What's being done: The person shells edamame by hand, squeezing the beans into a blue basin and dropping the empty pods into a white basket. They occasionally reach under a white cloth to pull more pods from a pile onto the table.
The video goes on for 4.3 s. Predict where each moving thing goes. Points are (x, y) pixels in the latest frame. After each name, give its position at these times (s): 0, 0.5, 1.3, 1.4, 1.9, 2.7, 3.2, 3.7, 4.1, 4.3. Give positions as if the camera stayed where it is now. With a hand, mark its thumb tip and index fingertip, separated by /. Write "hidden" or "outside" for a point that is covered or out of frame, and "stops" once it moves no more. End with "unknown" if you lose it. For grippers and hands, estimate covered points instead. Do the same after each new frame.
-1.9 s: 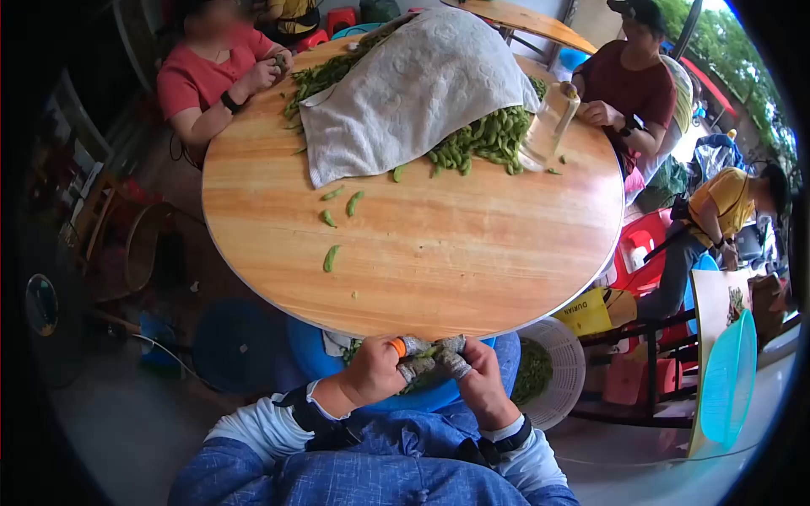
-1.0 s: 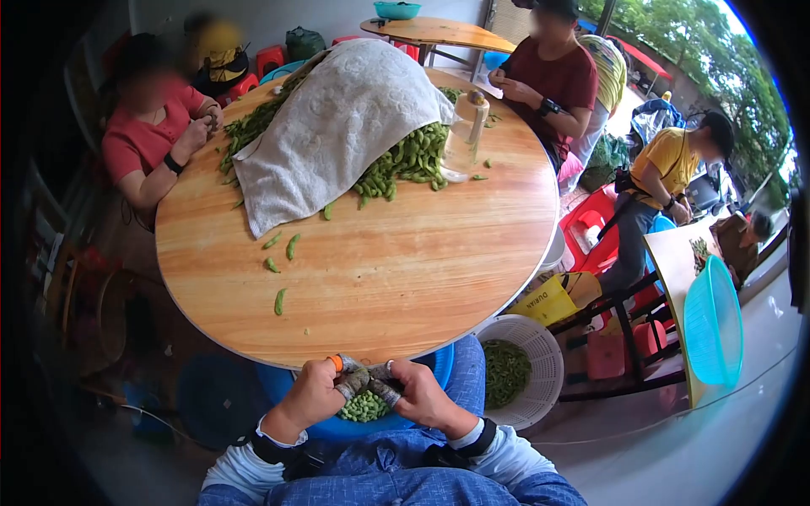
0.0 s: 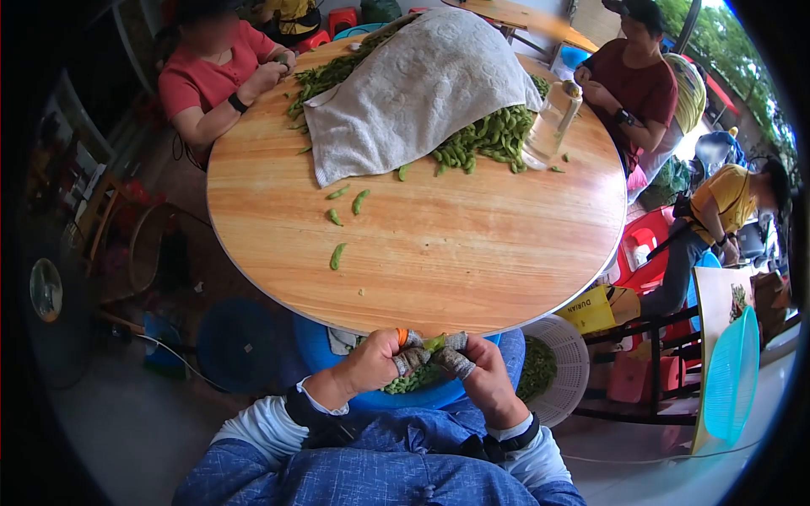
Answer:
green edamame pod: (433, 343) (433, 346) (427, 346) (427, 349) (417, 361) hidden hidden hidden hidden hidden
green edamame pod: (334, 218) (334, 218) (334, 218) (334, 218) (334, 218) (330, 229) (424, 329) (429, 342) (436, 345) (440, 344)
left hand: (429, 354)/(426, 360) (430, 364)/(441, 354) (420, 360)/(431, 338) (422, 359)/(429, 347) (411, 370)/(420, 354) (318, 234)/(319, 224) (420, 340)/(419, 333) (408, 351)/(418, 339) (408, 359)/(418, 343) (411, 363)/(417, 354)
right hand: (443, 357)/(436, 347) (442, 358)/(434, 350) (438, 359)/(430, 354) (436, 364)/(429, 349) (428, 375)/(425, 365) (512, 363)/(511, 355) (434, 346)/(427, 336) (436, 355)/(430, 347) (441, 356)/(435, 347) (445, 357)/(439, 345)

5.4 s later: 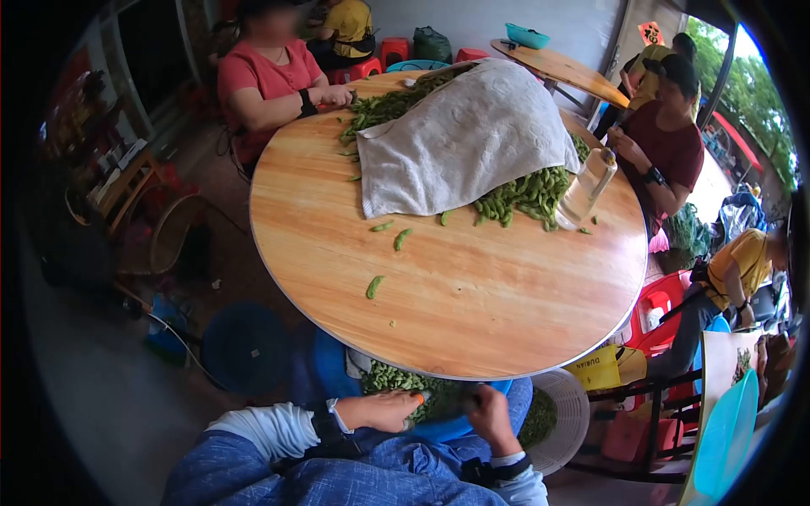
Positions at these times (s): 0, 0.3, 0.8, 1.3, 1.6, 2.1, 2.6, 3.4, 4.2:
green edamame pod: (401, 239) (401, 237) (445, 296) (453, 374) (472, 376) hidden hidden hidden hidden
green edamame pod: (382, 226) (382, 226) (382, 226) (382, 226) (382, 226) (382, 228) (436, 328) (460, 376) (454, 380)
left hand: (411, 418)/(420, 401) (409, 267)/(409, 250) (447, 298)/(447, 286) (450, 365)/(452, 375) (466, 382)/(463, 389) (379, 233)/(377, 224) (428, 334)/(429, 326) (428, 392)/(446, 371) (431, 391)/(448, 371)
right hand: (469, 401)/(466, 394) (574, 418)/(574, 415) (499, 386)/(497, 365) (477, 380)/(477, 365) (487, 382)/(483, 368) (583, 424)/(582, 423) (487, 367)/(478, 354) (473, 383)/(461, 378) (468, 384)/(459, 374)

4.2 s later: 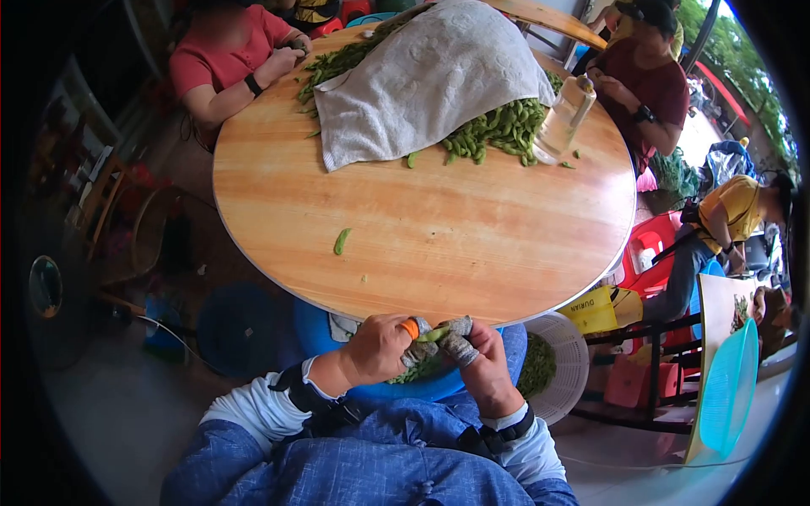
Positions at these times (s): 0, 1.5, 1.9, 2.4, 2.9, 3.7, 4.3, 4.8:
green edamame pod: (434, 334) (399, 351) hidden hidden hidden hidden hidden hidden
bunch of edamame pods: (496, 130) (496, 130) (496, 130) (496, 130) (496, 130) (492, 129) (458, 149) (438, 180)
left hand: (412, 349)/(427, 325) (385, 347)/(394, 343) (382, 373)/(391, 351) (502, 321)/(517, 289) (403, 228)/(401, 206) (394, 163)/(377, 132) (397, 156)/(380, 132) (388, 159)/(379, 136)
right hand: (448, 338)/(438, 327) (404, 365)/(405, 358) (581, 368)/(591, 356) (563, 284)/(575, 265) (546, 224)/(555, 204) (512, 130)/(515, 116) (475, 146)/(473, 126) (506, 136)/(507, 120)

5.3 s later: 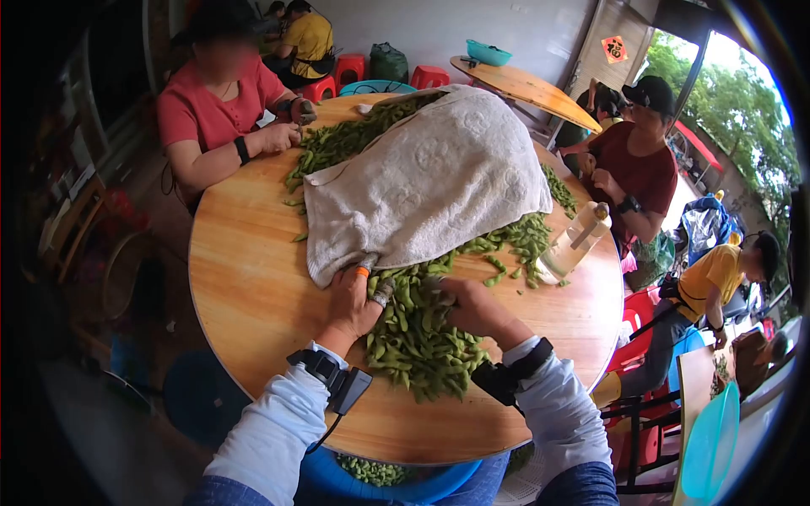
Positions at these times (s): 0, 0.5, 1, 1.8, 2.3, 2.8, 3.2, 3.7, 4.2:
bunch of edamame pods: (421, 333) (423, 330) (421, 329) (409, 339) (414, 348) stops
left hand: (387, 284)/(373, 260) (385, 283)/(371, 257) (342, 270)/(329, 246) (322, 301)/(325, 284) (315, 341)/(314, 325) unknown
right hand: (455, 309)/(431, 284) (463, 271)/(457, 253) (473, 277)/(451, 255) (493, 296)/(480, 263) (511, 382)/(494, 348) (439, 446)/(425, 426) (428, 431)/(433, 415) (440, 450)/(449, 427) (447, 450)/(454, 430)

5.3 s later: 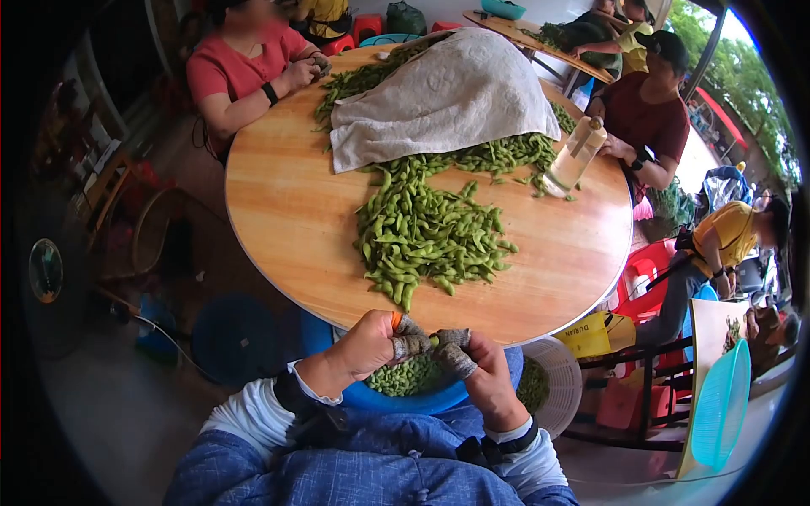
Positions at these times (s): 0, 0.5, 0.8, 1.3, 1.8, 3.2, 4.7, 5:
green edamame pod: (433, 342) (436, 346) (435, 351) (429, 356) (428, 357) (420, 363) hidden hidden
left hand: (427, 344)/(423, 346) (431, 350)/(428, 350) (429, 354)/(427, 354) (410, 369)/(417, 347) (421, 368)/(431, 349) (408, 373)/(412, 354) (449, 285)/(446, 284) (447, 292)/(444, 289)
right hand: (444, 354)/(436, 342) (451, 356)/(439, 345) (449, 361)/(437, 350) (440, 359)/(432, 350) (437, 367)/(426, 346) (428, 371)/(419, 359) (533, 381)/(534, 375) (499, 369)/(499, 353)

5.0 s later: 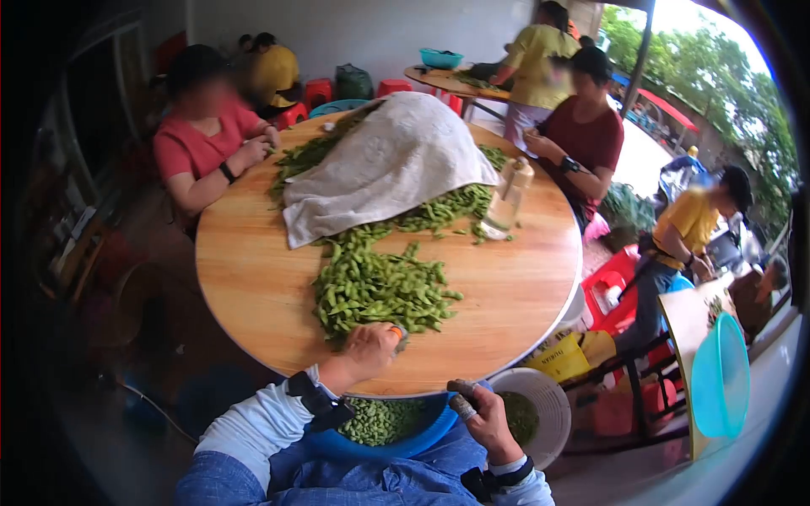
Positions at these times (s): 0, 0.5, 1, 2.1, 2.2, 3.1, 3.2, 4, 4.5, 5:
green edamame pod: hidden (393, 370) (383, 363) (390, 376) (388, 380) (389, 390) (390, 390) (390, 395) (387, 398) (385, 400)
left hand: (398, 344)/(394, 341) (396, 372)/(400, 361) (380, 360)/(389, 376) (387, 387)/(397, 394) (384, 387)/(388, 398) (387, 398)/(387, 407) (386, 399)/(385, 410) (384, 404)/(388, 397) stops
right hand: (456, 404)/(454, 391) (390, 381)/(387, 369) (400, 361)/(393, 346) (399, 383)/(391, 379) (401, 384)/(393, 384) (405, 393)/(392, 391) (403, 394)/(392, 392) (396, 400)/(389, 395) (395, 406)/(386, 397) (394, 407)/(391, 399)

